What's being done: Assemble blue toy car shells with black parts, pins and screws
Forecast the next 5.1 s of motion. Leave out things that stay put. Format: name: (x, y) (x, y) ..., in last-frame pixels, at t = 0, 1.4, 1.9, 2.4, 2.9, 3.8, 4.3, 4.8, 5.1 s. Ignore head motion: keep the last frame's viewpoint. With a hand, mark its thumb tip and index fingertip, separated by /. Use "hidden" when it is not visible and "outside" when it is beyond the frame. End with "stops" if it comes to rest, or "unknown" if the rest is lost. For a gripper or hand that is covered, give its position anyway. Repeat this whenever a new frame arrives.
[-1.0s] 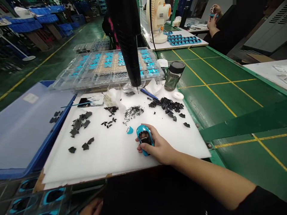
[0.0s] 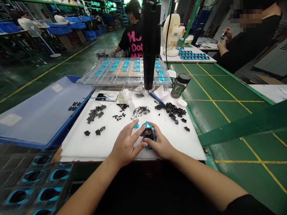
blue toy car shell: (148, 135) (102, 157) (45, 202) (89, 172) (137, 144) (153, 135) (153, 134) (152, 134) (149, 134)
left hand: (145, 142)/(145, 126) outside/(92, 194) outside outside/(98, 213) (75, 204)/(88, 200) (115, 140)/(121, 138) unknown
right hand: (144, 138)/(146, 124) (91, 165)/(103, 142) outside/(52, 177) (79, 180)/(93, 154) (131, 148)/(134, 137) (151, 138)/(148, 128) (150, 138)/(147, 126) (149, 138)/(147, 126) (145, 140)/(146, 124)

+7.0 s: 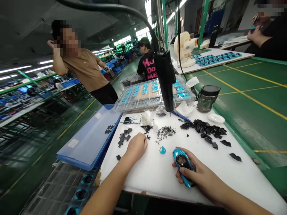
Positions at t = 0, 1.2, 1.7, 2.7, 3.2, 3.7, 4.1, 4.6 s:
blue toy car shell: (184, 166) (183, 166) (183, 164) (183, 170) (184, 174) (184, 175) (184, 176) (180, 169)
left hand: (146, 141)/(147, 143) (158, 155)/(161, 153) (173, 161)/(180, 159) (172, 168)/(180, 152) (177, 175)/(181, 154) (175, 178)/(179, 154) (173, 176)/(175, 150) (169, 169)/(171, 147)
right hand: (180, 165)/(177, 150) (179, 168)/(176, 151) (180, 171)/(176, 154) (181, 177)/(174, 153) (181, 179)/(174, 155) (180, 182)/(174, 155) (181, 183)/(177, 153) (179, 184)/(180, 159)

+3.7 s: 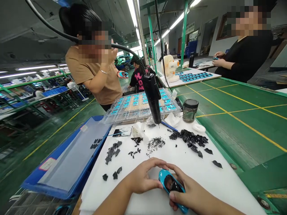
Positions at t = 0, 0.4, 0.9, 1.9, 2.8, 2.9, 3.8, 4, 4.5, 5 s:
blue toy car shell: (173, 188) (173, 188) (169, 182) (169, 181) (169, 180) (169, 180) (180, 173) (181, 172) stops
black electric screwdriver: (152, 97) (152, 97) (152, 97) (152, 97) (152, 97) (152, 97) (150, 92) (147, 107) (144, 117) (147, 118)
left hand: (164, 192)/(167, 165) (163, 190)/(164, 161) (159, 183)/(160, 158) (162, 184)/(162, 160) (163, 180)/(161, 159) (163, 179)/(161, 159) (152, 95)/(157, 92) (164, 112)/(163, 103) (136, 125)/(175, 125) (134, 129)/(177, 128)
right hand: (169, 195)/(163, 167) (171, 197)/(166, 164) (169, 199)/(169, 171) (169, 193)/(163, 178) (167, 190)/(164, 176) (167, 189)/(164, 175) (182, 163)/(175, 166) (183, 161)/(176, 164) (183, 160)/(177, 162) (183, 160)/(177, 162)

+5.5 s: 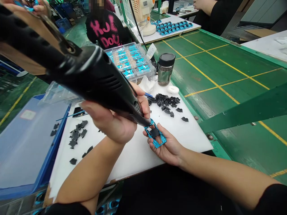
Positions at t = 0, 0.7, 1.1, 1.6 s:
blue toy car shell: (155, 133) (155, 134) (147, 134) (143, 140)
black electric screwdriver: (105, 82) (109, 87) (22, 50) (101, 101)
left hand: (53, 105)/(144, 94) (56, 113)/(149, 97) outside/(102, 66) (69, 115)/(115, 93)
right hand: (156, 123)/(148, 128) (157, 124)/(149, 128) (145, 138)/(144, 131) (143, 151)/(139, 140)

